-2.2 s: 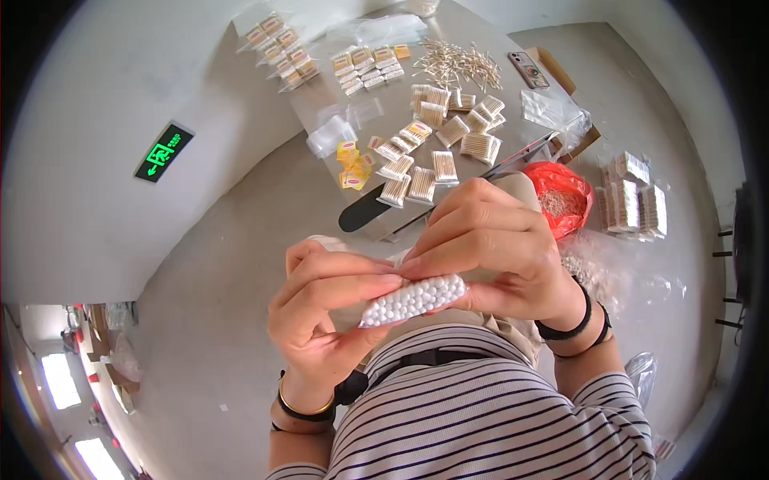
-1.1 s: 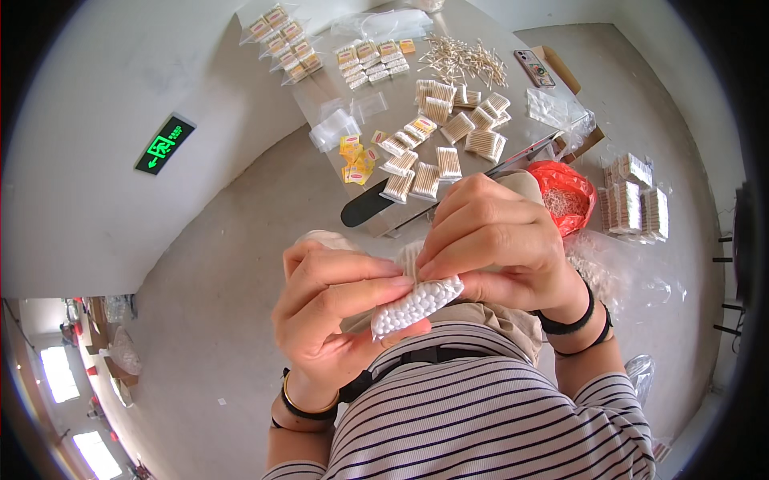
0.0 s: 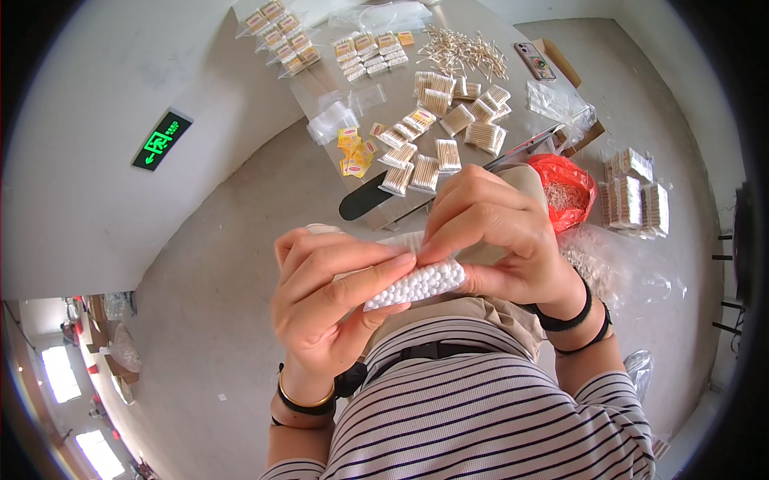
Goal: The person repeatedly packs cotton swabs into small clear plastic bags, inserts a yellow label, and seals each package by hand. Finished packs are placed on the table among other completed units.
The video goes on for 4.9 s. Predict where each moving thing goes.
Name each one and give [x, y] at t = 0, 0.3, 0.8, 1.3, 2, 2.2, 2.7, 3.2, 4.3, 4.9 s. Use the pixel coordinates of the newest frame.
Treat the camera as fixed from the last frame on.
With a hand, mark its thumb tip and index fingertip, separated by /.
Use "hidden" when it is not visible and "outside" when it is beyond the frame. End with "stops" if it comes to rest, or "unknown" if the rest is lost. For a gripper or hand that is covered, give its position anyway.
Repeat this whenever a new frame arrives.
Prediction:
cotton swab pack with yellow label: [415, 281] [395, 229] [391, 223] [412, 135] [421, 121] stops
clear pack of cotton swabs: [494, 97] [494, 97] [494, 97] [494, 97] [494, 97] [494, 97] [496, 100] [488, 110] [540, 113] [478, 117]
left hand: [419, 304]/[405, 258] [414, 251]/[398, 219] [396, 231]/[392, 223] [411, 148]/[405, 137] [459, 155]/[460, 132] [483, 146]/[477, 115] [480, 149]/[472, 114] [466, 130]/[467, 108] [506, 136]/[520, 107] [468, 136]/[425, 87]
right hand: [433, 294]/[435, 253] [407, 256]/[417, 221] [479, 228]/[480, 218] [466, 195]/[468, 189] [514, 171]/[514, 168] [517, 143]/[517, 141] [483, 120]/[492, 127] [493, 124]/[496, 120] [519, 144]/[510, 114] [492, 135]/[476, 135]

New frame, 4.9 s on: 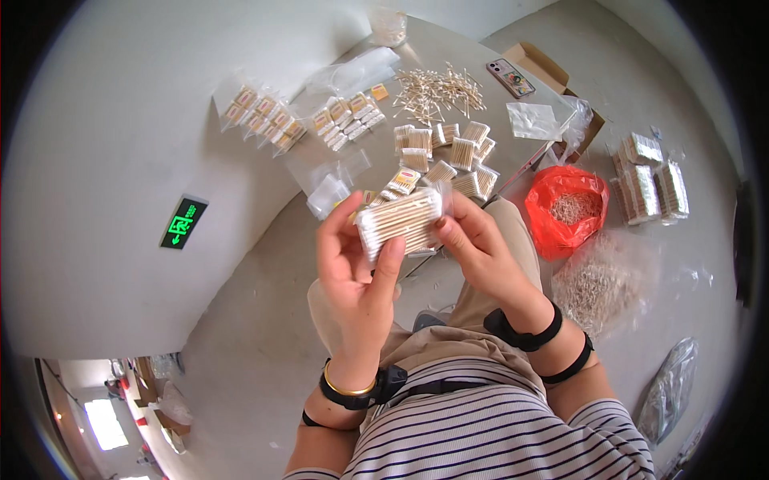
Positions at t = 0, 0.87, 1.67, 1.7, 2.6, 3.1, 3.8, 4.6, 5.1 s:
clear pack of cotton swabs: [400, 223] [362, 310] [321, 349] [319, 350] [334, 370] [341, 388] [385, 273] [340, 268] [313, 265]
left hand: [397, 241]/[354, 196] [378, 298]/[364, 248] [351, 299]/[350, 302] [355, 302]/[352, 303] [370, 396]/[344, 308] [372, 374]/[359, 346] [356, 311]/[350, 294] [353, 322]/[349, 310] [337, 297]/[338, 286]
right hand: [432, 222]/[422, 221] [405, 245]/[421, 260] [377, 274]/[394, 290] [378, 274]/[394, 291] [373, 265]/[357, 287] [359, 310]/[367, 341] [395, 245]/[409, 247] [369, 247]/[381, 247] [343, 224]/[356, 234]

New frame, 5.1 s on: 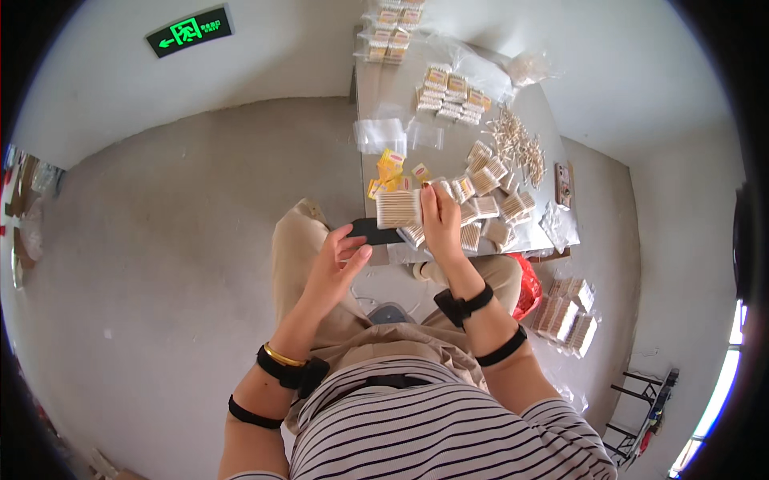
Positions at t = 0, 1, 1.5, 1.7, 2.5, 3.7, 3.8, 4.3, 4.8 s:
clear pack of cotton swabs: [399, 209] [510, 296] [446, 219] [447, 210] [477, 101] stops
clear pack of cotton swabs: [512, 206] [512, 206] [512, 206] [512, 206] hidden [510, 207] [528, 214] [518, 245] [474, 241]
left hand: [365, 250]/[360, 235] [488, 305]/[512, 290] [425, 199]/[441, 200] [432, 198]/[447, 205] [386, 214]/[397, 220] [448, 243]/[449, 249] [470, 242]/[469, 240] [512, 256]/[517, 238] [480, 245]/[473, 238]
right hand: [424, 187]/[421, 203] [484, 276]/[473, 259] [482, 234]/[483, 203] [447, 223]/[444, 198] [480, 98]/[489, 110] [501, 210]/[514, 204] [519, 220]/[531, 213] [543, 254]/[543, 237] [515, 193]/[514, 203]

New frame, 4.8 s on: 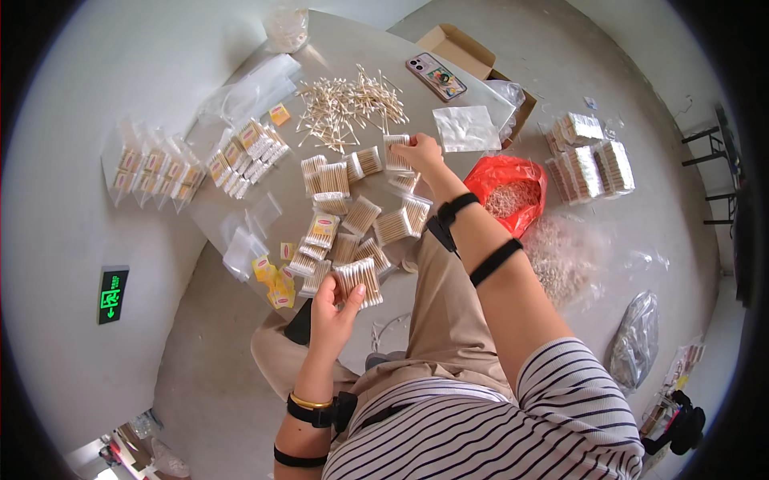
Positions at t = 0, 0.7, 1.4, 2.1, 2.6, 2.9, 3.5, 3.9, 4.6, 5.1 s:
clear pack of cotton swabs: [357, 282] [363, 249] [353, 232] stops
cotton swab zip bag with yellow label: [398, 152] [432, 273] [394, 376] [388, 478] outside outside outside outside outside outside
left hand: [360, 286]/[356, 277] [367, 252]/[349, 239] [382, 382]/[365, 374] [382, 467]/[362, 473] outside outside outside/[350, 478] outside outside [358, 476]/outside
right hand: [387, 150]/[402, 151] [439, 284]/[448, 264] [404, 368]/[404, 360] [402, 469]/[381, 465] outside outside outside outside outside outside

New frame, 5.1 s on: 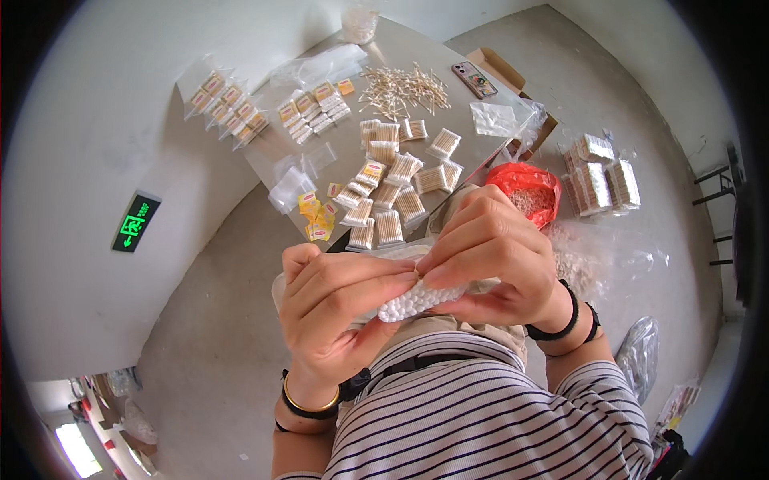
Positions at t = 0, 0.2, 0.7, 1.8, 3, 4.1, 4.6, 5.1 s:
cotton swab zip bag with yellow label: [419, 298] [409, 302] [397, 293] [358, 279] [364, 302] [381, 304] [395, 309] [409, 316]
left hand: [411, 296]/[404, 280] [418, 302]/[394, 281] [404, 293]/[380, 276] [395, 291]/[353, 257] [407, 308]/[386, 279] [413, 297]/[397, 273] [428, 309]/[406, 272] [408, 326]/[391, 303]
right hand: [430, 303]/[426, 274] [420, 311]/[418, 274] [418, 297]/[415, 269] [414, 290]/[410, 265] [407, 300]/[410, 280] [409, 289]/[412, 275] [417, 286]/[416, 267] [422, 322]/[412, 289]

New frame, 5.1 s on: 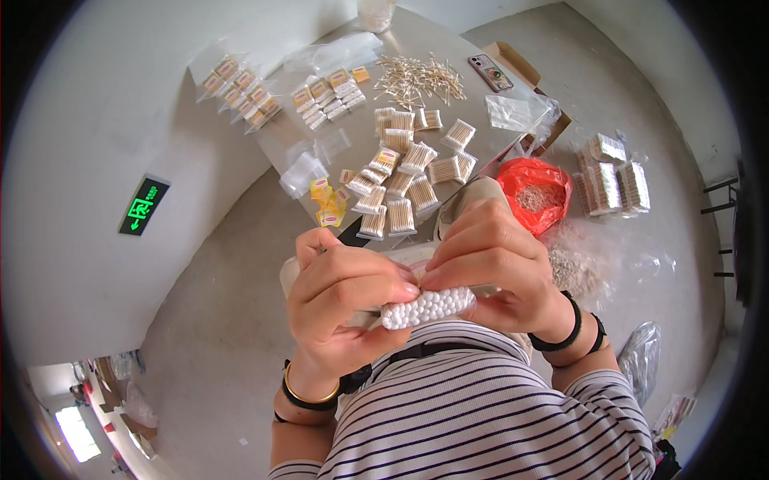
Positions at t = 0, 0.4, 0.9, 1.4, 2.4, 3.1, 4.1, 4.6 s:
cotton swab zip bag with yellow label: [427, 304] [428, 309] [431, 305] [423, 299] [405, 283] [400, 289] [396, 291] [374, 272]
left hand: [424, 314]/[410, 290] [428, 326]/[415, 300] [437, 320]/[421, 297] [436, 325]/[422, 309] [401, 339]/[418, 369] [399, 344]/[410, 362] [383, 285]/[353, 200] [386, 279]/[341, 249]
right hand: [439, 311]/[431, 276] [443, 306]/[436, 283] [444, 309]/[448, 283] [439, 308]/[442, 286] [439, 315]/[452, 340] [434, 316]/[442, 343] [440, 306]/[434, 336] [410, 274]/[398, 237]

